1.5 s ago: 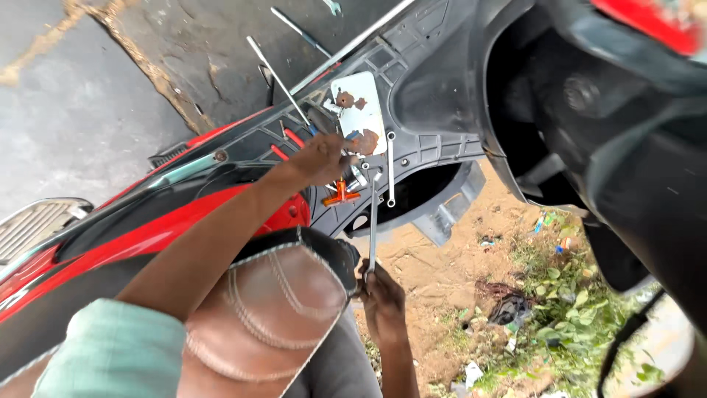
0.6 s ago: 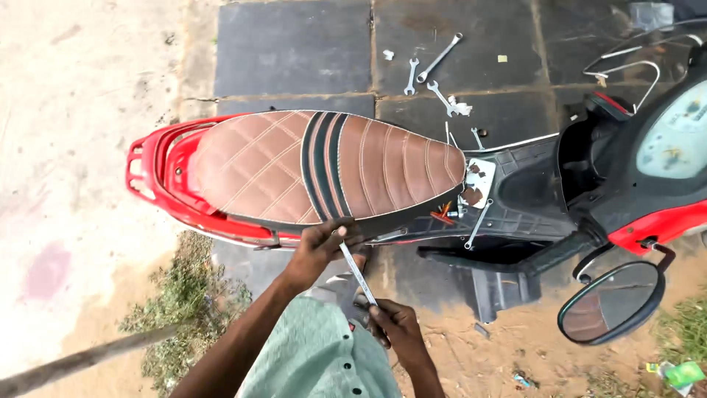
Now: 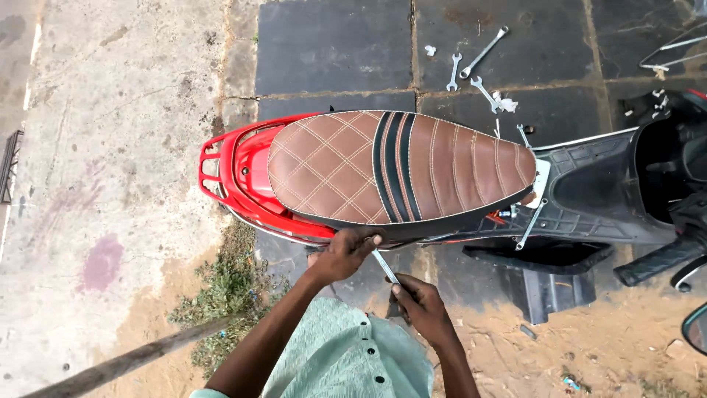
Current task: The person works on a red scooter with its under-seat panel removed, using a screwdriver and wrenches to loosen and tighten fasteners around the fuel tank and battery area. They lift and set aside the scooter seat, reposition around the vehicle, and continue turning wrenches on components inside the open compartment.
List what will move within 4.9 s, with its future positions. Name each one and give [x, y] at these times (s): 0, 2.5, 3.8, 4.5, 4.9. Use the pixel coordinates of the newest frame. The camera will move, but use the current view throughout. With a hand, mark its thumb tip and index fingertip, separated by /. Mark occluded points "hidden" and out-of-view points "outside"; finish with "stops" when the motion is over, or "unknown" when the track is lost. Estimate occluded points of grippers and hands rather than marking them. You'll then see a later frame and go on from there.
long silver ring spanner: [390, 275] hidden [361, 159] [360, 172] [366, 164]
brown scooter seat with white underside: [400, 171] [574, 96] [445, 68] stops
left hand: [377, 241]/[383, 239] [288, 173]/[285, 172] [345, 149]/[329, 115] stops
right hand: [395, 289]/[387, 281] [607, 147]/[619, 149] [360, 160]/[362, 162] [364, 213]/[379, 211] [413, 187]/[422, 182]

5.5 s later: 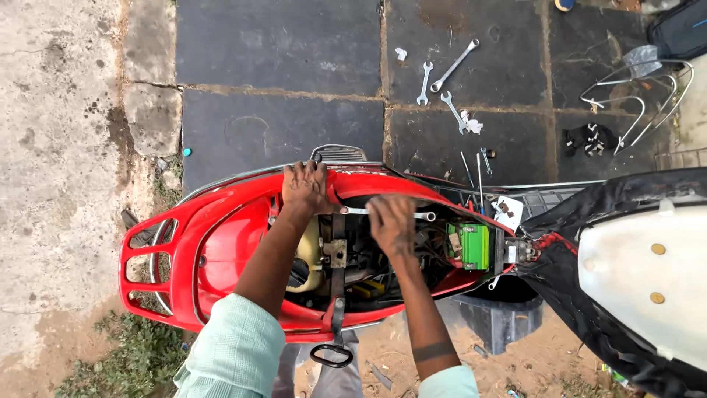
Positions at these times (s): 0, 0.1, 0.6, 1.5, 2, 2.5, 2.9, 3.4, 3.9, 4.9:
long silver ring spanner: [387, 213] [390, 212] [340, 257] [333, 255] [388, 200] [351, 217] [337, 257] [348, 215] [387, 195] [389, 213]
left hand: [345, 213]/[322, 162] [345, 212]/[321, 160] [334, 210]/[318, 162] [311, 200]/[291, 164] [248, 187]/[238, 177] [255, 190]/[247, 175] [256, 191]/[248, 173] [258, 194]/[249, 173] [259, 187]/[253, 176] [231, 223]/[231, 188]
right hand: [370, 202]/[378, 194] [344, 219]/[351, 202] [333, 212]/[331, 208] [335, 204]/[332, 216] [347, 204]/[356, 207] [335, 206]/[336, 206] [339, 204]/[338, 210] [334, 208]/[337, 205] [343, 202]/[342, 196] [341, 204]/[337, 198]

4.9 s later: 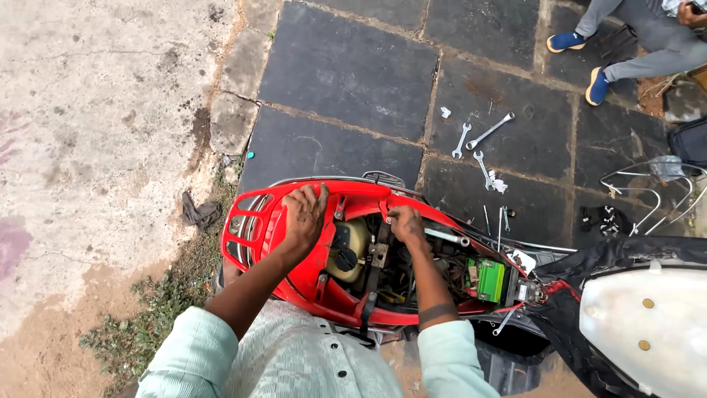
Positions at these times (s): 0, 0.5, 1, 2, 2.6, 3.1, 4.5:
long silver ring spanner: [429, 231] [375, 258] [366, 207] [365, 242] [363, 240] [366, 241] [373, 216]
left hand: [317, 208]/[322, 182] [335, 206]/[329, 176] [331, 190]/[331, 189] [334, 204]/[324, 190] [334, 214]/[321, 188] [340, 216]/[321, 194] [333, 206]/[322, 186]
right hand: [391, 217]/[389, 211] [385, 216]/[387, 218] [357, 204]/[358, 201] [344, 229]/[346, 216] [388, 236]/[395, 231] [416, 292]/[426, 272] [444, 220]/[425, 216]

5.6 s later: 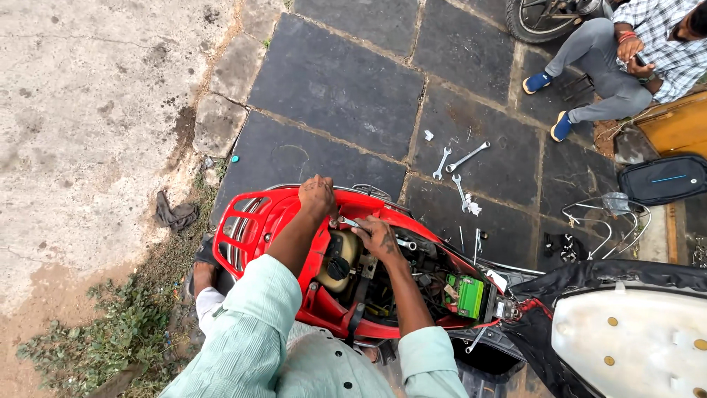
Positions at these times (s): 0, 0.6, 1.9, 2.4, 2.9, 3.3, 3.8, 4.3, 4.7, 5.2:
long silver ring spanner: [377, 232] [348, 251] [375, 228] [348, 253] [370, 238] [373, 228] [372, 223] [354, 256] [342, 259] [344, 257]
left hand: [332, 218]/[326, 196] [336, 214]/[327, 191] [333, 208]/[331, 197] [336, 210]/[328, 196] [334, 211]/[327, 202] [334, 203]/[332, 203] [333, 213]/[329, 198] stops
right hand: [352, 230]/[355, 220] [348, 263]/[353, 261] [383, 218]/[400, 234] [356, 264]/[354, 272] [420, 229]/[407, 234] [388, 209]/[396, 214] [387, 207]/[400, 225] [368, 267]/[365, 287] [351, 275]/[347, 289] [360, 274]/[350, 284]

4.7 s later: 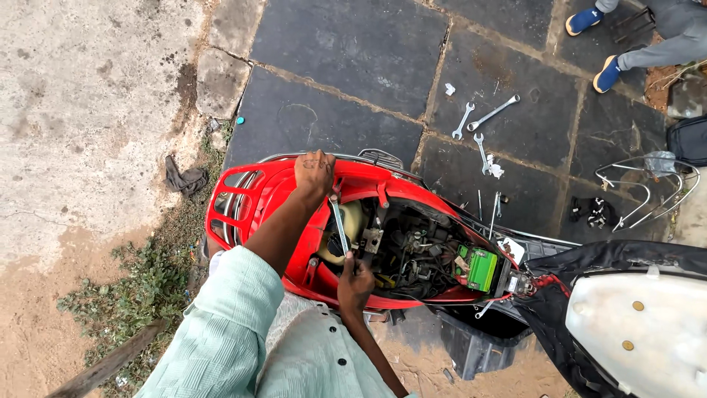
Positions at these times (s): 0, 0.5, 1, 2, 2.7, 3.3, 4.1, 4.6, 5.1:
long silver ring spanner: [342, 235] [344, 235] [346, 229] [376, 196] [347, 231] [374, 208] [369, 185] [345, 219] [335, 242]
left hand: [331, 180]/[325, 172] [334, 183]/[324, 167] [335, 196]/[321, 156] [333, 195]/[323, 170] [334, 181]/[325, 172] [329, 176]/[322, 169] [328, 168]/[327, 166] [329, 182]/[325, 168] [330, 188]/[326, 165]
right hand: [351, 254]/[347, 267] [360, 253]/[350, 263] [361, 247]/[364, 245] [387, 180]/[406, 194] [363, 252]/[359, 258] [428, 183]/[417, 187] [337, 202]/[345, 185] [333, 216]/[338, 213] [334, 207]/[328, 216]

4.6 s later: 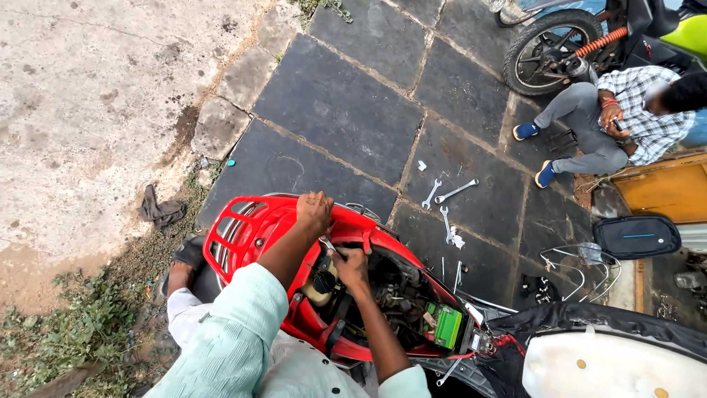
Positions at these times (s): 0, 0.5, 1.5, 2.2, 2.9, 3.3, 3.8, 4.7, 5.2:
long silver ring spanner: [338, 255] [325, 276] [328, 276] [357, 251] [325, 268] [356, 243] [334, 268] [355, 251] [339, 266]
right hand: [328, 251]/[332, 249] [328, 244]/[322, 251] [326, 269]/[319, 276] [359, 263]/[370, 261] [325, 279]/[317, 288] [365, 251]/[369, 257] [339, 284]/[336, 300] [359, 256]/[375, 263] [339, 274]/[338, 287]

